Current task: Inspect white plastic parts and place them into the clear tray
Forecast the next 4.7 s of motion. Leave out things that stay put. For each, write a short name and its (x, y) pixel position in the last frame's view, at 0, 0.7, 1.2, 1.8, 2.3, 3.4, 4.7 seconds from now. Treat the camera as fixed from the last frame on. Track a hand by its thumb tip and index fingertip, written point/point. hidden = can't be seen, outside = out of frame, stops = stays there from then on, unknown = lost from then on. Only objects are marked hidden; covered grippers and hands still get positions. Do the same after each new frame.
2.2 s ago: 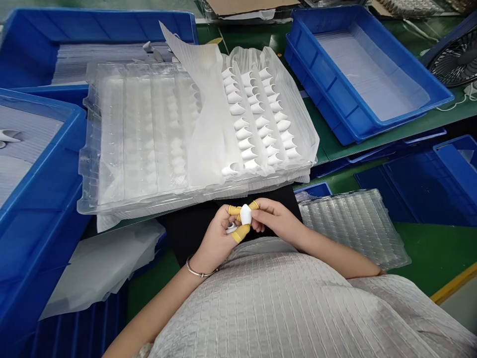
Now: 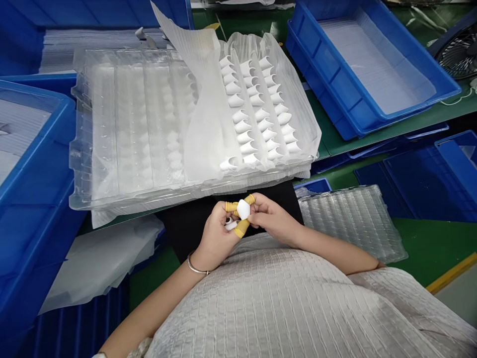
white plastic part: (244, 209) (243, 210) (243, 211) (243, 211) (244, 211) (241, 210) (159, 60)
white plastic part: (231, 225) (231, 224) (231, 225) (231, 225) (233, 226) (231, 224) (215, 231)
left hand: (248, 220)/(238, 214) (249, 220)/(238, 214) (249, 220)/(238, 215) (249, 222)/(237, 217) (252, 223)/(237, 218) (250, 220)/(236, 214) (209, 205)/(226, 213)
right hand: (248, 219)/(248, 211) (251, 222)/(251, 212) (247, 218)/(249, 212) (249, 221)/(252, 215) (246, 219)/(251, 213) (247, 221)/(244, 204) (158, 63)/(177, 72)

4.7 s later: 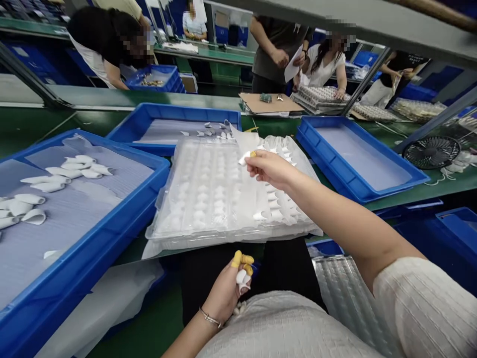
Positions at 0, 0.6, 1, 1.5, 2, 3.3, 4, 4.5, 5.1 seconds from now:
white plastic part: (241, 277) (225, 282) (250, 265) (262, 263) (271, 258) stops
white plastic part: (244, 288) hidden hidden hidden (258, 270) (250, 269) stops
left hand: (241, 249)/(251, 261) (228, 256)/(237, 264) (266, 272)/(261, 267) (277, 266)/(271, 245) (276, 268)/(271, 255) (267, 264)/(264, 258) stops
right hand: (243, 159)/(251, 163) (247, 189)/(265, 204) (274, 244)/(274, 249) (280, 252)/(282, 259) (278, 254)/(278, 260) (273, 268)/(269, 245) (274, 264)/(267, 246) (273, 263)/(268, 255) (272, 264)/(270, 256)

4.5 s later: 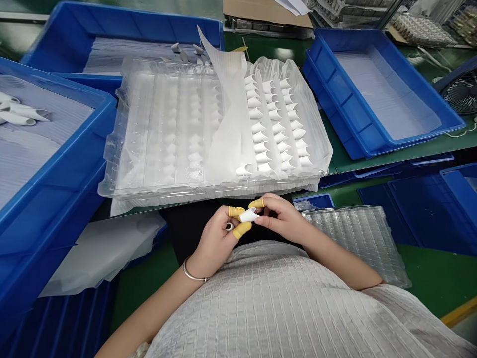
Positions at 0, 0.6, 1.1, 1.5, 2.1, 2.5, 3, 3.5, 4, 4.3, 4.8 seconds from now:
left hand: (248, 222)/(242, 217) (246, 222)/(242, 215) (248, 224)/(245, 218) (248, 223)/(241, 224) (248, 223)/(240, 217) (253, 223)/(251, 210) (251, 223)/(248, 213) (252, 225)/(248, 214) (255, 225)/(249, 215) (254, 227)/(247, 216) (256, 231)/(246, 222)
right hand: (254, 220)/(250, 212) (253, 221)/(252, 213) (256, 209)/(258, 221) (250, 211)/(261, 219) (253, 213)/(255, 216) (256, 214)/(257, 217) (256, 216)/(255, 219) (255, 217)/(255, 220) (258, 217)/(257, 222) (252, 222)/(254, 220) (255, 210)/(258, 219)

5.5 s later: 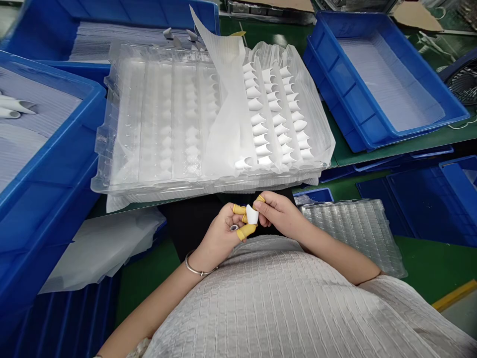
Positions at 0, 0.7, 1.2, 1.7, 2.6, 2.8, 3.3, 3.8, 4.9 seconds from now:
white plastic part: (252, 215) (248, 153) hidden hidden hidden hidden hidden hidden hidden
white plastic part: (234, 228) (235, 220) (230, 222) (228, 213) (250, 210) (251, 216) (251, 212) (248, 209) (247, 213)
left hand: (256, 226)/(247, 218) (247, 228)/(246, 206) (233, 215)/(233, 214) (228, 201)/(235, 200) (251, 222)/(247, 217) (254, 225)/(248, 222) (249, 221)/(249, 208) (247, 217)/(243, 213) (248, 220)/(241, 216)
right hand: (252, 203)/(260, 214) (239, 151)/(251, 157) outside (244, 224)/(245, 226) (239, 221)/(258, 215) (249, 196)/(259, 213) (249, 214)/(251, 209) (250, 225)/(244, 202) (252, 220)/(249, 212)

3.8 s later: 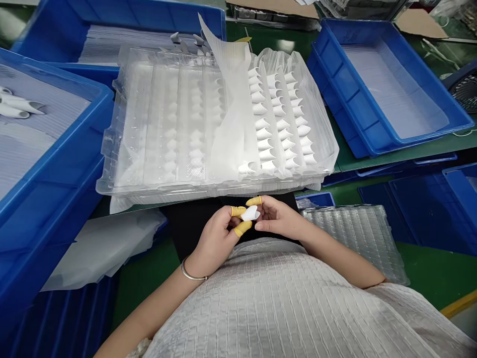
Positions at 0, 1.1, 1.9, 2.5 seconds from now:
right hand: (253, 230)/(247, 206) (254, 225)/(252, 216) (253, 224)/(249, 207) (254, 224)/(250, 213)

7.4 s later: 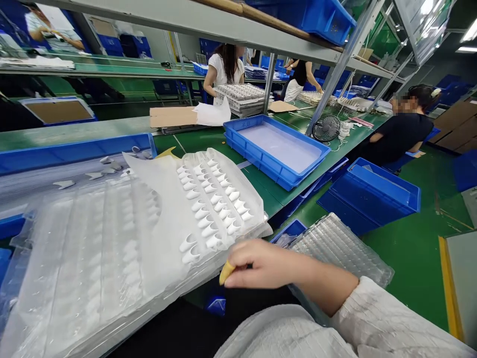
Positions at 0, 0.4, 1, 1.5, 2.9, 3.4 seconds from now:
white plastic part: hidden hidden (199, 313) (206, 307) (211, 306) (217, 309)
white plastic part: hidden hidden outside (195, 335) (198, 334) (201, 337)
right hand: (224, 291)/(224, 290) outside/(192, 325) (198, 320)/(210, 309) (209, 305)/(216, 307) (213, 300)/(216, 293) (216, 281)/(217, 287)

